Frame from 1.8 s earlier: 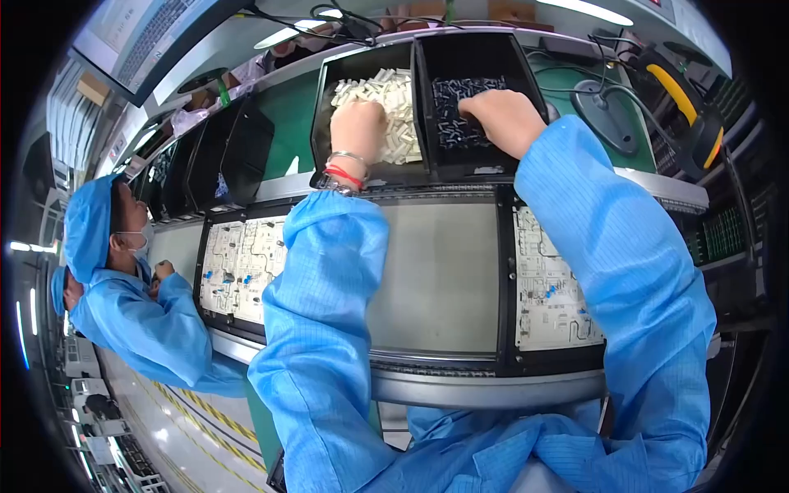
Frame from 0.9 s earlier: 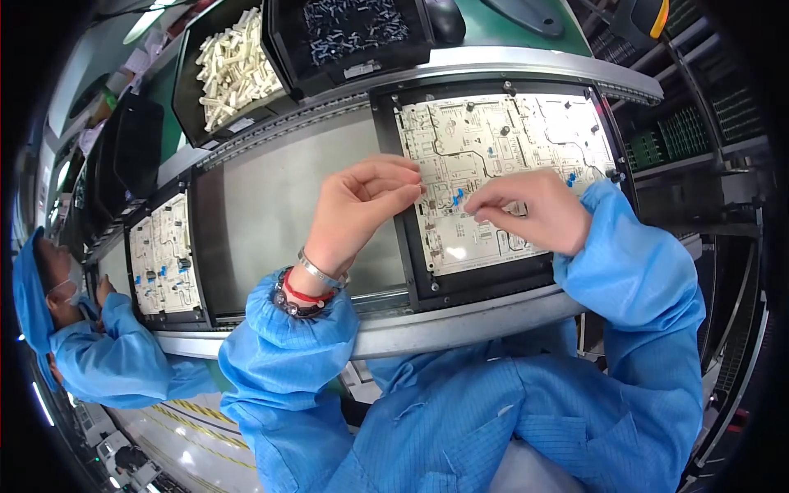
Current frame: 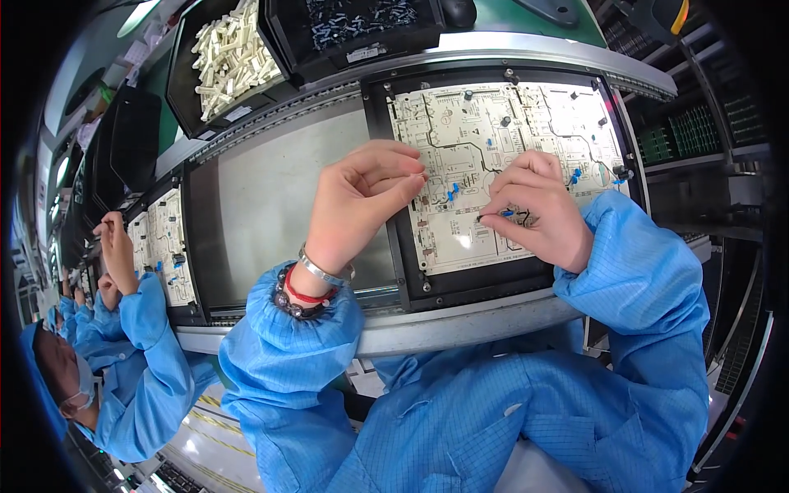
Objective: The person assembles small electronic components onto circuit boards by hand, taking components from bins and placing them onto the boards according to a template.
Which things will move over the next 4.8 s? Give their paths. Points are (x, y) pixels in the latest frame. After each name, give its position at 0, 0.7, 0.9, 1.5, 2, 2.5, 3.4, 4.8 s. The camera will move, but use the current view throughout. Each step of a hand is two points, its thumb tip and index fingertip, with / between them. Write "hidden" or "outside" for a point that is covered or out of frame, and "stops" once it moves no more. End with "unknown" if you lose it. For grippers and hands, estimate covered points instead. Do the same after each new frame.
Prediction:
small white connector: (423, 174) (415, 168) (416, 167) (513, 144) hidden hidden hidden hidden
small black capacitor: (480, 218) (465, 219) (463, 220) (446, 219) (446, 219) (446, 219) (446, 219) hidden
small black capacitor: hidden hidden hidden hidden hidden hidden outside (561, 191)
left hand: (417, 183)/(420, 168) (407, 179)/(409, 160) (409, 178)/(410, 162) (504, 158)/(512, 131) (499, 145)/(495, 127) (491, 129)/(491, 121) (236, 75)/(235, 68) (578, 145)/(578, 130)
right hand: (493, 226)/(497, 215) (478, 224)/(485, 215) (473, 229)/(484, 219) (399, 2)/outside outside (363, 7)/(362, 6) outside (632, 117)/(618, 97)

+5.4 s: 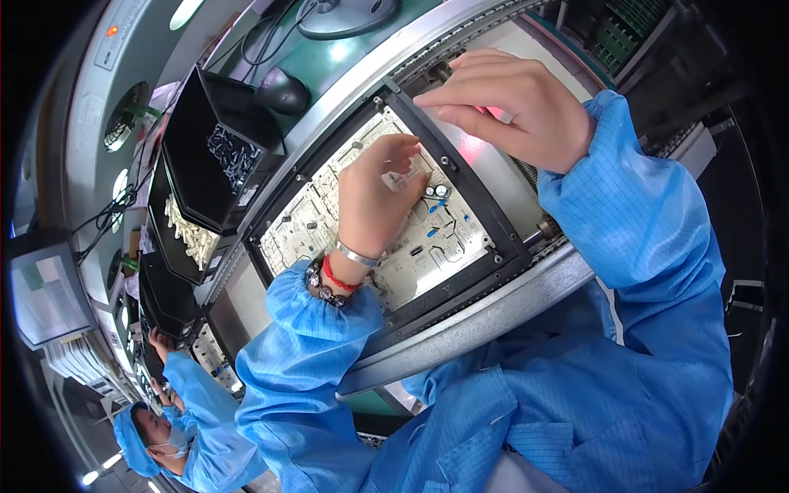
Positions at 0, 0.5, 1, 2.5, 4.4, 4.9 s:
black carrier with white circuit board: (380, 222) (380, 222) (334, 309) (232, 345) stops
black board carrier with cutouts: hidden hidden hidden (355, 430) (468, 128) (448, 117)
left hand: (425, 176)/(415, 142) (417, 181)/(419, 156) (276, 421)/(262, 412) (273, 465)/(264, 454) (391, 217)/(391, 202) (367, 212)/(380, 202)
right hand: (447, 113)/(427, 99) (449, 129)/(466, 124) (398, 259)/(436, 245) (373, 482)/(366, 439) (678, 343)/(686, 344) (682, 357)/(690, 363)

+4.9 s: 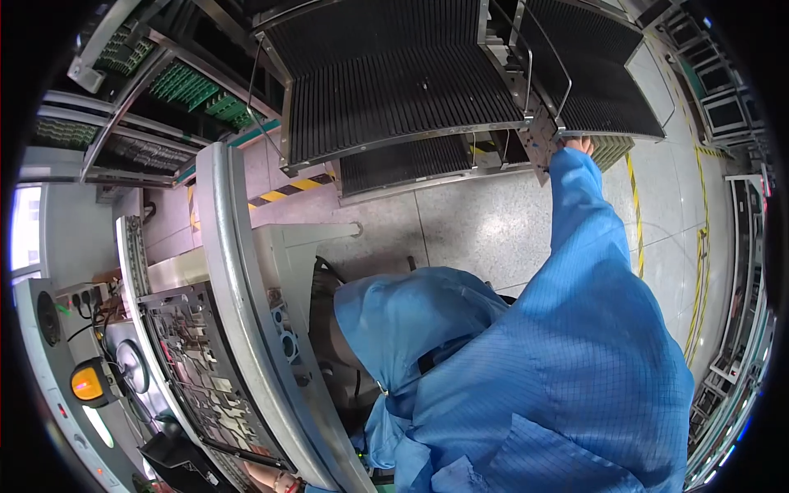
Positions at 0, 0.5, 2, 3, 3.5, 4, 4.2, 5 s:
black board carrier with cutouts: (207, 376) (212, 388) (210, 451) outside stops
white circuit board: (540, 142) (573, 192) (140, 347) (235, 451) (241, 416) (234, 449) (237, 450) (242, 455)
left hand: (241, 460)/(243, 447) (240, 464)/(240, 449) outside/(248, 491) outside outside outside stops
right hand: (558, 152)/(570, 139) (609, 179)/(608, 169) (116, 352)/(127, 349) (175, 444)/(177, 418) (202, 425)/(178, 398) (202, 430)/(175, 410) (202, 427)/(178, 424) (259, 491)/(257, 492)

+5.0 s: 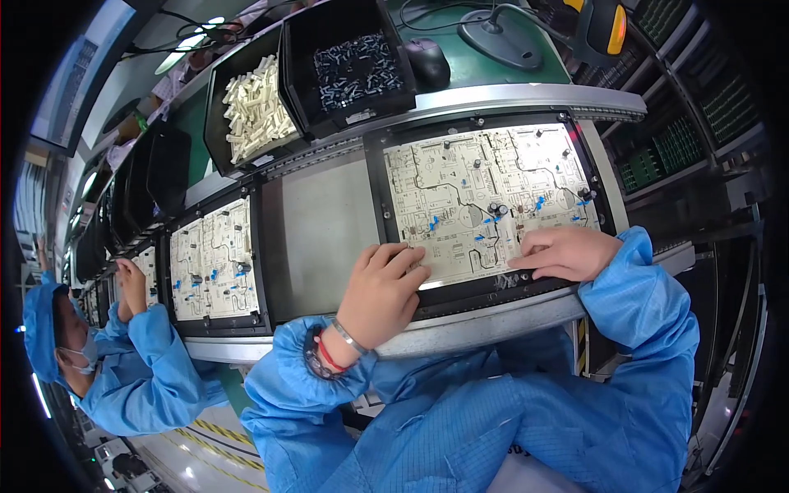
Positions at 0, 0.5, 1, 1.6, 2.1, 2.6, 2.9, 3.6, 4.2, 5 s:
black board carrier with cutouts: (488, 210) (488, 210) (488, 210) (488, 210) (488, 210) (490, 207) (520, 203) (497, 199) stops
white circuit board: (488, 202) (488, 202) (488, 202) (488, 202) (488, 202) (483, 206) (520, 200) (497, 195) stops
small white connector: hidden hidden hidden hidden hidden hidden hidden hidden (357, 140) (423, 188)
small black capacitor: hidden hidden hidden hidden hidden hidden hidden hidden (336, 70) (477, 229)
left hand: (407, 288)/(427, 267) (374, 166)/(396, 141) (380, 166)/(395, 151) (380, 188)/(367, 155) (382, 176)/(372, 148) (382, 192)/(359, 159) (426, 224)/(401, 167) (264, 131)/(260, 130) (344, 144)/(348, 132) (419, 197)/(424, 184)
right hand: (535, 279)/(516, 264) (498, 190)/(482, 181) (482, 133)/(468, 123) (557, 119)/(563, 118) (606, 242)/(589, 218) (608, 252)/(603, 235) (480, 141)/(451, 122) (346, 102)/(339, 100) (351, 65)/(346, 69) (490, 235)/(485, 227)

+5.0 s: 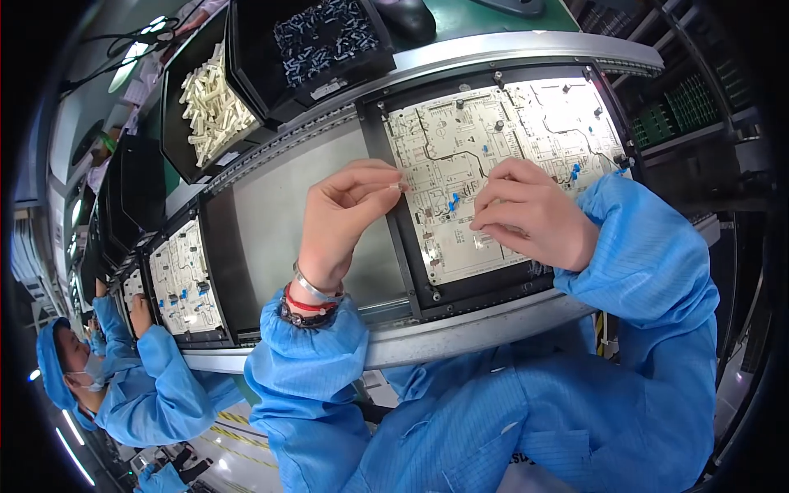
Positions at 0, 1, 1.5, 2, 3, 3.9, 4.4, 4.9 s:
small white connector: (399, 185) (512, 141) (519, 138) hidden hidden hidden hidden hidden
small white connector: hidden hidden hidden hidden (269, 86) (503, 186) (537, 173) (570, 129)
small black capacitor: hidden hidden hidden hidden hidden (565, 216) (575, 209) (610, 191)
left hand: (395, 197)/(399, 179) (509, 160)/(513, 128) (514, 157)/(521, 127) (517, 179)/(523, 163) (271, 99)/(261, 94) (495, 199)/(501, 173) (533, 187)/(537, 157) (568, 146)/(575, 117)
right hand: (490, 234)/(482, 227) (594, 50)/(575, 18) (607, 36)/(587, 10) (336, 50)/(321, 50) (562, 88)/(543, 77) (567, 225)/(565, 218) (572, 212)/(565, 203) (650, 106)/(635, 84)

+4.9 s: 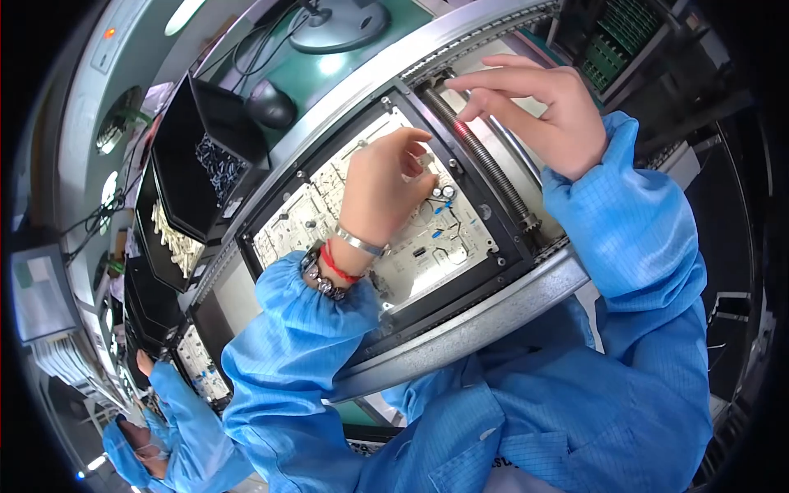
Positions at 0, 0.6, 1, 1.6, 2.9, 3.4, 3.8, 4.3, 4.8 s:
black board carrier with cutouts: (374, 228) (374, 228) (374, 228) (351, 256) (256, 335) (256, 335) (256, 335) (256, 335) hidden
white circuit board: (374, 226) (374, 226) (374, 226) (350, 253) (256, 335) (256, 335) (256, 335) (256, 335) hidden
black board carrier with cutouts: hidden hidden hidden hidden outside (431, 346) (431, 229) (433, 209) (561, 213)
small white connector: (428, 160) (419, 150) (413, 152) hidden hidden hidden hidden hidden hidden
left hand: (432, 178)/(430, 143) (418, 170)/(418, 138) (409, 171)/(415, 142) (351, 282)/(353, 243) outside (328, 398)/(304, 355) (323, 271)/(302, 235) (338, 236)/(305, 204) (487, 304)/(445, 265)
right hand: (479, 98)/(452, 80) (482, 100)/(453, 90) (474, 104)/(446, 95) (439, 195)/(471, 194) (392, 484)/(360, 449) (575, 183)/(565, 206) (530, 92)/(526, 119) (587, 152)/(570, 116) (645, 352)/(662, 355)

